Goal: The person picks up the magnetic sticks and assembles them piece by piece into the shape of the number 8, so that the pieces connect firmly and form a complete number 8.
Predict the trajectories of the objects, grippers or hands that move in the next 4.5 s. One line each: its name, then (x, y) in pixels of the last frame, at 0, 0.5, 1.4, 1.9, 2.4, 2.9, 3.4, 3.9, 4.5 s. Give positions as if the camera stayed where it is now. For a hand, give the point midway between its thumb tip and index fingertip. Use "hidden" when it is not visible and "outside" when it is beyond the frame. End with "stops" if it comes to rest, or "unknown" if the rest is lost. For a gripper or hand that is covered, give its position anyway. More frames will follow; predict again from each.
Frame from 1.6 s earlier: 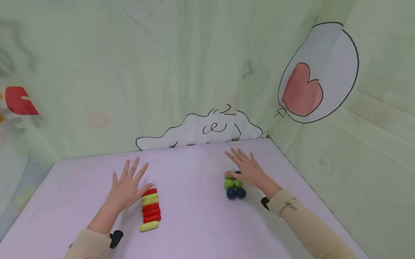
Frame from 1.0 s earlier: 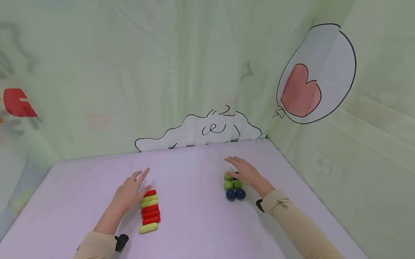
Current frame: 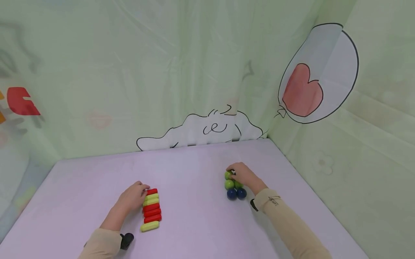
red magnetic stick: (151, 191) (151, 191) (156, 190) (157, 189) (165, 184) (174, 182) (184, 181) (188, 179) (189, 180)
green magnetic ball: (228, 175) (225, 175) (212, 176) (210, 177) (208, 178) (202, 178) (199, 179) stops
left hand: (158, 192) (158, 193) (163, 190) (165, 190) (173, 184) (183, 182) (192, 180) (195, 180) (198, 180)
right hand: (238, 173) (234, 173) (221, 175) (219, 176) (217, 177) (212, 177) (209, 178) stops

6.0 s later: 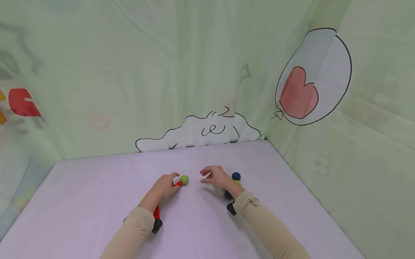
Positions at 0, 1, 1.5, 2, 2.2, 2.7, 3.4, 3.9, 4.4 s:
dark blue magnetic ball: hidden (239, 194) (239, 194) (239, 194) (239, 194) (239, 194) (238, 197) (235, 206) (223, 210)
right hand: (210, 177) (223, 179) (233, 181) (243, 185) (245, 186) (248, 189) (248, 196) (244, 204) (232, 209)

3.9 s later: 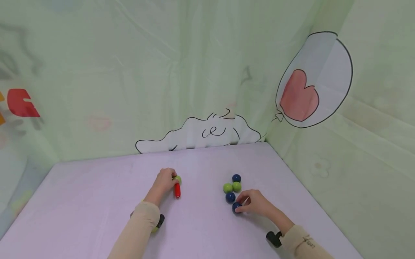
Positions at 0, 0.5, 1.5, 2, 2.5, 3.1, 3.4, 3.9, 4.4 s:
red magnetic stick: (178, 191) (178, 190) (178, 190) (178, 190) (178, 190) (178, 189) (178, 190) (181, 189) (185, 186)
dark blue magnetic ball: (237, 208) (225, 213) (194, 207) (183, 203) (181, 202) (179, 201) (179, 202) (185, 199) (195, 192)
right hand: (245, 207) (234, 212) (203, 206) (194, 202) (192, 200) (190, 200) (190, 200) (195, 198) (204, 191)

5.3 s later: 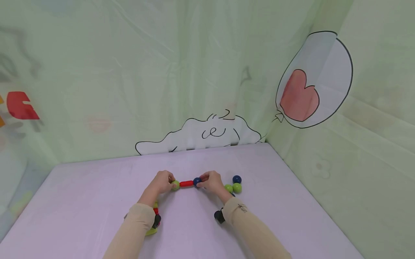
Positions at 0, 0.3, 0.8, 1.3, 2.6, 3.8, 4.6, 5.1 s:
left hand: (185, 184) (185, 183) (185, 182) (185, 182) (185, 183) (163, 196) (161, 201) (163, 194)

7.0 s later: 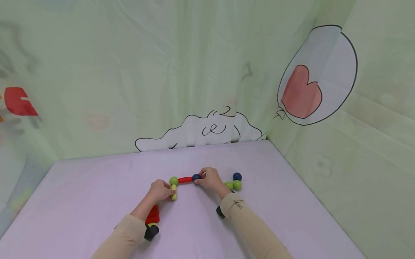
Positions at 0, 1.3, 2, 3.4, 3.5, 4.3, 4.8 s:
left hand: (181, 190) (183, 180) stops
right hand: (206, 179) (207, 179) (206, 179) (229, 181) (232, 184) (241, 194) (237, 196)

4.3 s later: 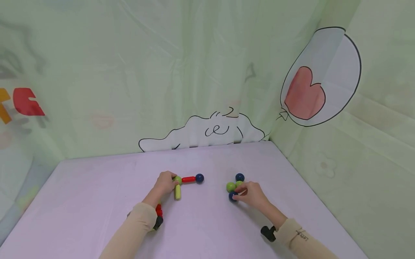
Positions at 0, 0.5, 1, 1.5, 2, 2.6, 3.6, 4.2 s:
dark blue magnetic ball: (233, 196) (230, 199) (218, 203) (205, 205) (194, 206) (181, 204) (178, 202) (178, 202)
right hand: (244, 195) (240, 197) (228, 201) (216, 203) (204, 204) (192, 202) (189, 201) (190, 199)

